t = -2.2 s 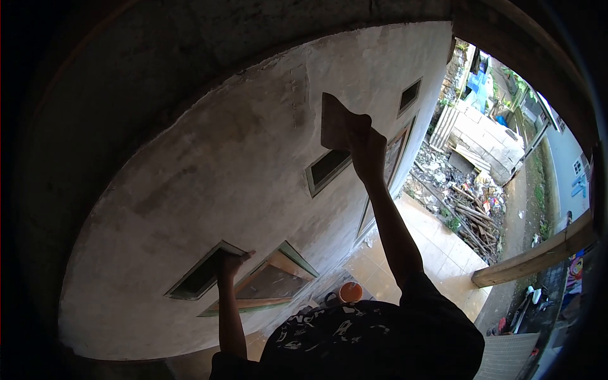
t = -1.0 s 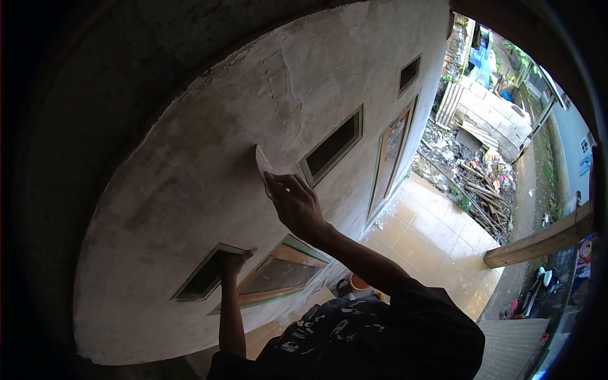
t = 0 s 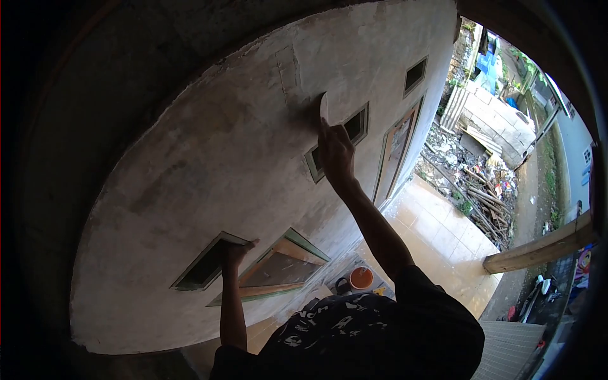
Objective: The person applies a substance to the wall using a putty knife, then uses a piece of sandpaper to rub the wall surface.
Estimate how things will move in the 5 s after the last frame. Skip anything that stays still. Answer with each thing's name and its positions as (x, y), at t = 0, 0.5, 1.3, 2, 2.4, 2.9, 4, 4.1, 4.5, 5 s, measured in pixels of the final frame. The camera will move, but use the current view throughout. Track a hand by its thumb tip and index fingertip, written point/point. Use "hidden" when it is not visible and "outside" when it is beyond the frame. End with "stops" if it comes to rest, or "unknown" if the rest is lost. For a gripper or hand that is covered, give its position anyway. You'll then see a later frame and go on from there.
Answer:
reddish-brown plastic putty knife: (322, 112) (323, 126) (300, 99) (262, 102) (309, 50) (308, 56) (369, 41) (346, 39) (267, 101) (326, 33)
right hand: (321, 132)/(321, 119) (336, 129)/(340, 133) (322, 103)/(319, 98) (278, 108)/(282, 110) (322, 59)/(312, 62) (315, 61)/(311, 70) (378, 36)/(381, 45) (347, 48)/(346, 36) (285, 103)/(282, 88) (329, 51)/(326, 38)

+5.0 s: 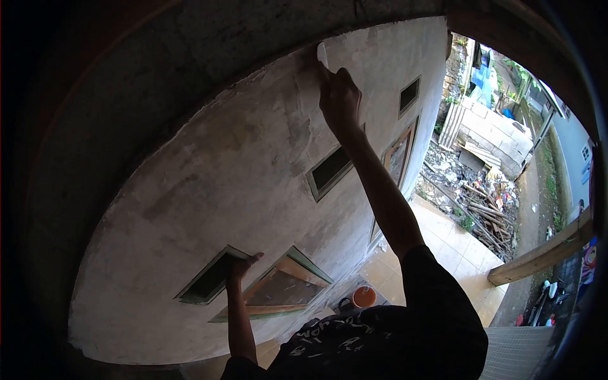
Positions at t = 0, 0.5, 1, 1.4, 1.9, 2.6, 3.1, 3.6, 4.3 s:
reddish-brown plastic putty knife: (322, 61) (318, 80) (253, 110) (288, 96) (286, 102) (301, 81) (263, 146) (235, 154) (207, 130)
left hand: (260, 256)/(248, 246) (263, 256)/(246, 244) (260, 256)/(238, 242) (262, 256)/(242, 242) (262, 255)/(239, 242) (262, 255)/(239, 242) (262, 255)/(240, 242) (262, 257)/(240, 244) (261, 256)/(236, 241)
right hand: (325, 77)/(322, 66) (333, 82)/(338, 84) (255, 134)/(251, 121) (309, 92)/(306, 87) (284, 124)/(282, 108) (319, 94)/(300, 85) (278, 168)/(270, 146) (248, 170)/(231, 156) (231, 130)/(208, 129)

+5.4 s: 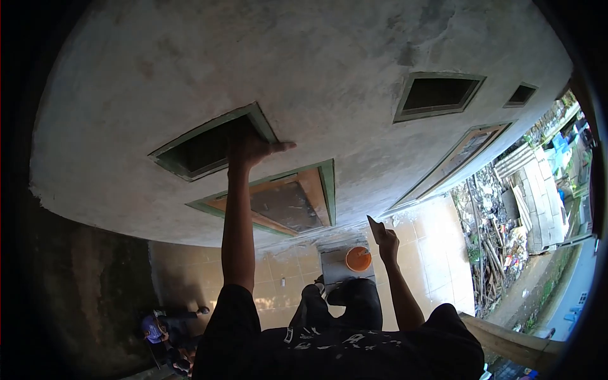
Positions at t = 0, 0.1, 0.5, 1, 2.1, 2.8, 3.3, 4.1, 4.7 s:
reddish-brown plastic putty knife: (377, 229) (379, 229) (381, 240) (383, 258) (374, 274) (369, 280) (371, 284) (375, 287) (380, 272)
left hand: (293, 149)/(268, 119) (290, 146)/(269, 121) (285, 138)/(269, 123) (281, 131)/(264, 113) (285, 134)/(268, 115) (290, 137)/(269, 112) (288, 131)/(269, 115) (262, 115)/(260, 101) (288, 110)/(282, 92)
right hand: (381, 227)/(380, 234) (382, 227)/(382, 235) (384, 243)/(382, 244) (385, 260)/(382, 261) (380, 276)/(376, 275) (378, 281)/(372, 280) (378, 283)/(373, 283) (382, 286)/(377, 285) (387, 273)/(383, 271)

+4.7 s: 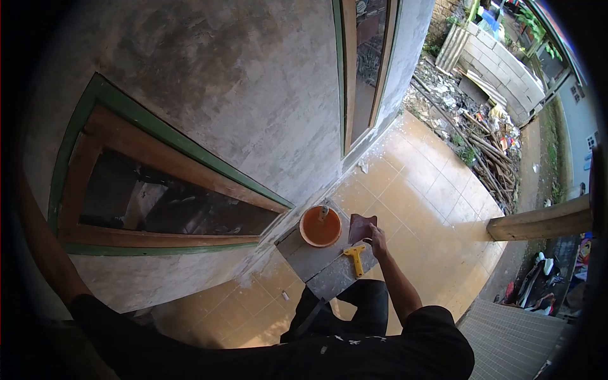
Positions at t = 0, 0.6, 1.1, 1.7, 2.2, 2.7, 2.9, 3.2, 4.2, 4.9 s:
reddish-brown plastic putty knife: (361, 228) (358, 217) (357, 222) (342, 228) (319, 229) (315, 232) (312, 231) (312, 231) (322, 208) (319, 139)
left hand: (61, 73)/(63, 65) (71, 59)/(60, 54) unknown
right hand: (372, 224)/(366, 225) (367, 215)/(361, 217) (368, 223)/(362, 222) (350, 231)/(346, 231) (323, 232)/(322, 230) (313, 233)/(318, 234) (312, 235)/(316, 234) (311, 235)/(317, 233) (339, 213)/(336, 218) (333, 146)/(324, 140)

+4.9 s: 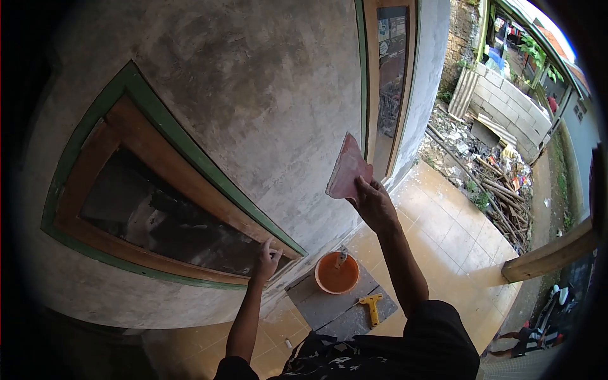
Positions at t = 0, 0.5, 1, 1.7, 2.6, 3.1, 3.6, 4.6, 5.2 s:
reddish-brown plastic putty knife: (349, 171) (310, 14) outside (291, 41) (312, 80) (310, 3) outside outside (348, 94)
left hand: (280, 250)/(273, 238) (188, 113)/(175, 88) (189, 112)/(173, 92) (189, 112)/(177, 91) (189, 110)/(179, 92) (192, 113)/(191, 94) stops
right hand: (363, 179)/(353, 173) (323, 15)/(319, 14) outside (308, 42)/(296, 38) (329, 84)/(321, 78) (317, 1)/outside outside outside (360, 98)/(349, 96)

